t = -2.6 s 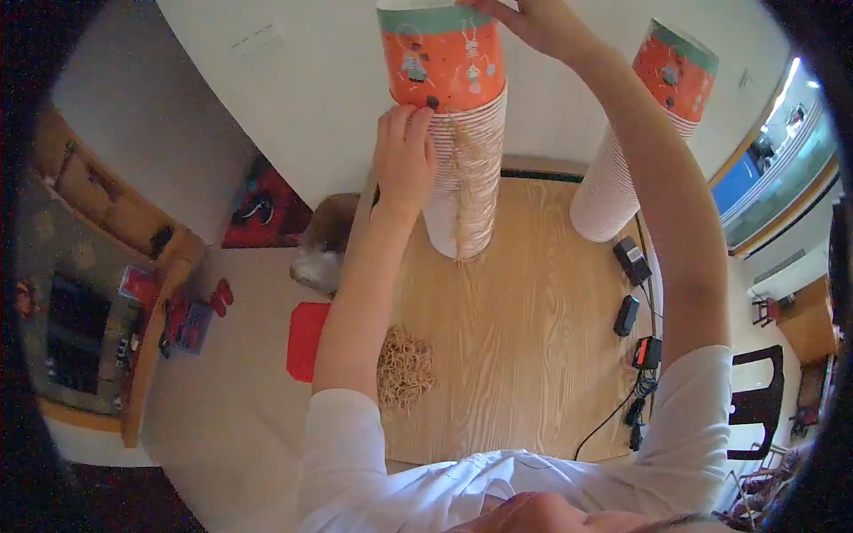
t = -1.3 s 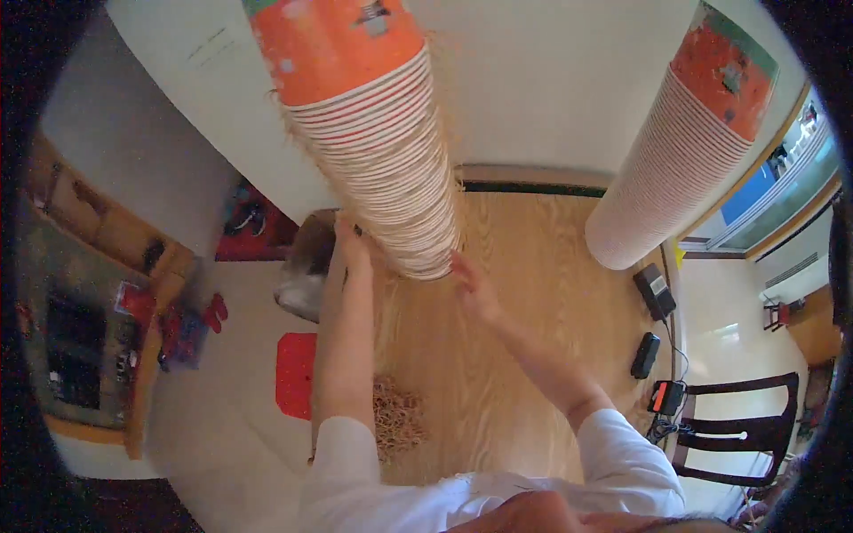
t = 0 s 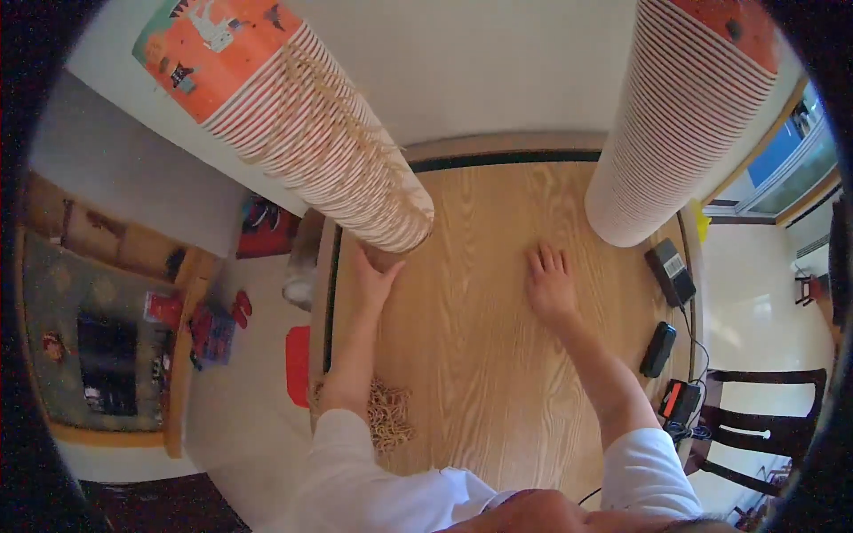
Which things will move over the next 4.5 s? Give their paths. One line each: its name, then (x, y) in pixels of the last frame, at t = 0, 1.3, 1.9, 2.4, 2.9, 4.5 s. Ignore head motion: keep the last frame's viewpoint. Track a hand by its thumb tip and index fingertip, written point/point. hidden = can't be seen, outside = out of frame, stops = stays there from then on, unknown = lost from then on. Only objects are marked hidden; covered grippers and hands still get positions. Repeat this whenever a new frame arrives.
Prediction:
stack of orange paper buckets with twine handles: (307, 133) (319, 116) stops
stack of orange paper buckets without handles: (673, 120) (673, 120) (661, 95) (418, 245) (284, 325) (212, 444)
single orange paper bucket with white inside: (726, 20) (726, 20) outside (356, 106) (168, 218) hidden
left hand: (402, 260)/(359, 235) (535, 390)/(522, 363) (530, 398)/(522, 374) (470, 353)/(393, 319) (365, 388)/(291, 342) (234, 417)/(189, 402)
right hand: (532, 273)/(533, 251) (670, 189)/(676, 178) (655, 151)/(642, 146) (507, 249)/(494, 243) (336, 236)/(353, 161) unknown

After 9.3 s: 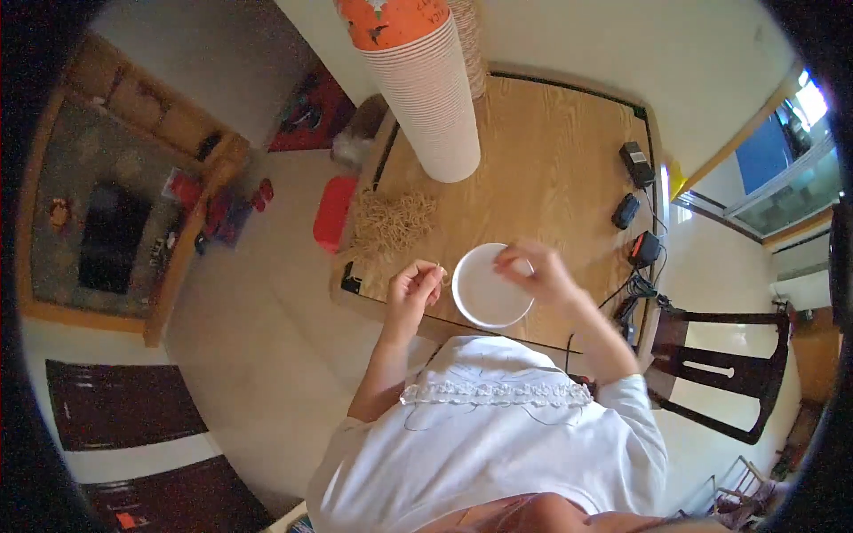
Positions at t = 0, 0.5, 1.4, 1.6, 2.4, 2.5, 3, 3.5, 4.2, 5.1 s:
piece of tan twine: (444, 274) (450, 324) (484, 285) (491, 286) (507, 295) (514, 293) (533, 292) stops
left hand: (437, 270)/(440, 276) (435, 312)/(426, 307) (474, 283)/(472, 286) (481, 283)/(481, 285) (504, 294)/(502, 293) (509, 294)/(507, 294) (525, 294)/(523, 294) stops
right hand: (501, 273)/(502, 262) (470, 332)/(468, 328) (511, 289)/(512, 284) (500, 295)/(503, 286) (515, 299)/(516, 299) (519, 297)/(521, 300) (551, 295)/(551, 292) (545, 301)/(544, 291) (535, 300)/(535, 293) (543, 300)/(545, 295)

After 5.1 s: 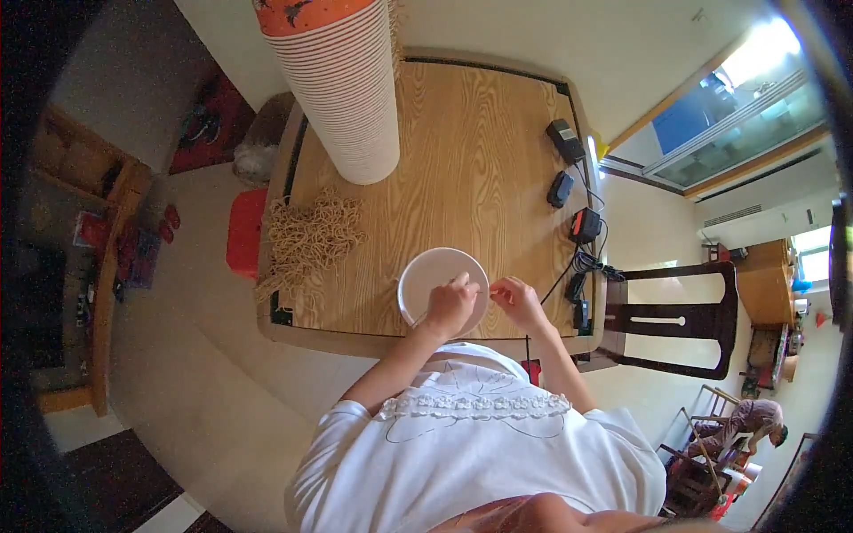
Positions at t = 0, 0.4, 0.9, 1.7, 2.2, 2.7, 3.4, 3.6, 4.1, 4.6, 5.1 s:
single orange paper bucket with white inside: (444, 290) (443, 290) (456, 316) (475, 306) (475, 311) stops
piece of tan twine: (485, 289) (485, 289) (484, 269) (458, 256) (462, 261) (459, 261) (454, 255) (459, 259) stops
left hand: (476, 295)/(475, 293) (480, 296)/(479, 295) (472, 268)/(467, 268) (460, 260)/(458, 260) (458, 260)/(456, 259) (458, 266)/(452, 262) (456, 271)/(458, 268) (460, 269)/(459, 267) (447, 260)/(455, 263) stops
right hand: (493, 296)/(495, 290) (493, 297)/(492, 289) (495, 272)/(494, 271) (463, 250)/(461, 249) (460, 251)/(456, 250) (461, 255)/(461, 256) (462, 254)/(458, 253) (465, 255)/(464, 254) (463, 264)/(462, 261) stops

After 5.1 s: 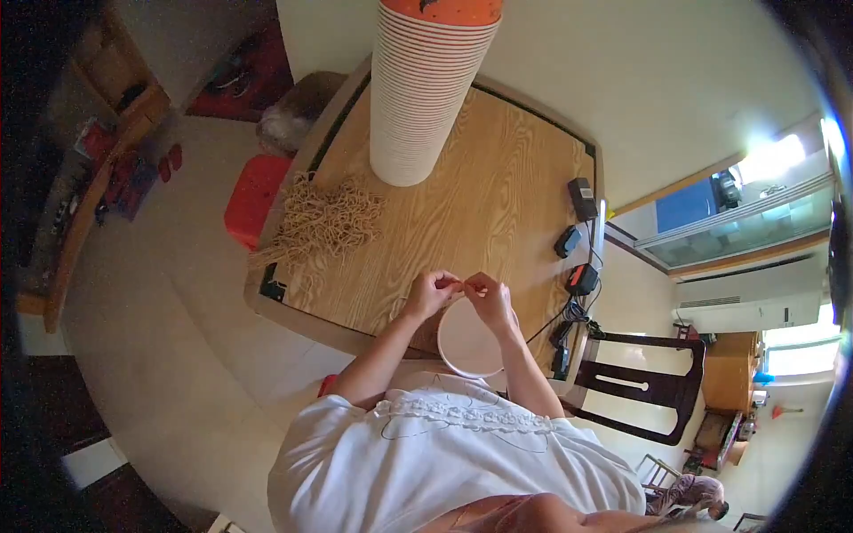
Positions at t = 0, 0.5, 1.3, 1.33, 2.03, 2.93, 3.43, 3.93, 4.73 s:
left hand: (459, 284)/(459, 282) (459, 283)/(458, 282) (453, 291)/(456, 289) (452, 290)/(454, 288) (452, 281)/(453, 282) (448, 278)/(449, 279) (454, 280)/(452, 278) (453, 281)/(451, 281) (446, 274)/(441, 271)

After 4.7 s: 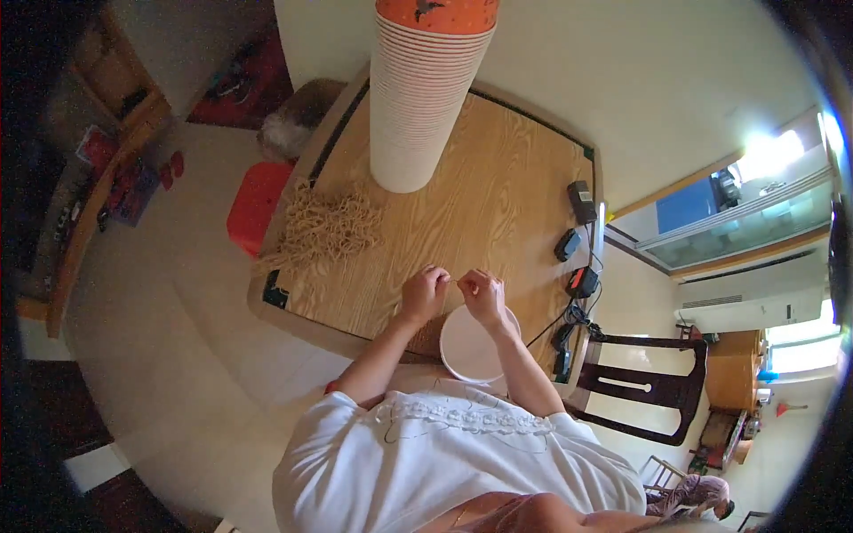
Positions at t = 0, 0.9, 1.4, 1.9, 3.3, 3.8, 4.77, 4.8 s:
left hand: (447, 277)/(442, 275) (449, 272)/(449, 268) (454, 265)/(451, 263) (445, 263)/(443, 263) (458, 286)/(456, 284) (458, 287)/(456, 284) (451, 292)/(449, 291) (450, 294)/(448, 293)
right hand: (462, 283)/(462, 283) (461, 278)/(467, 284) (457, 268)/(458, 276) (459, 284)/(462, 289) (463, 294)/(468, 298) (459, 290)/(465, 297) (475, 303)/(476, 305) (476, 305)/(477, 305)

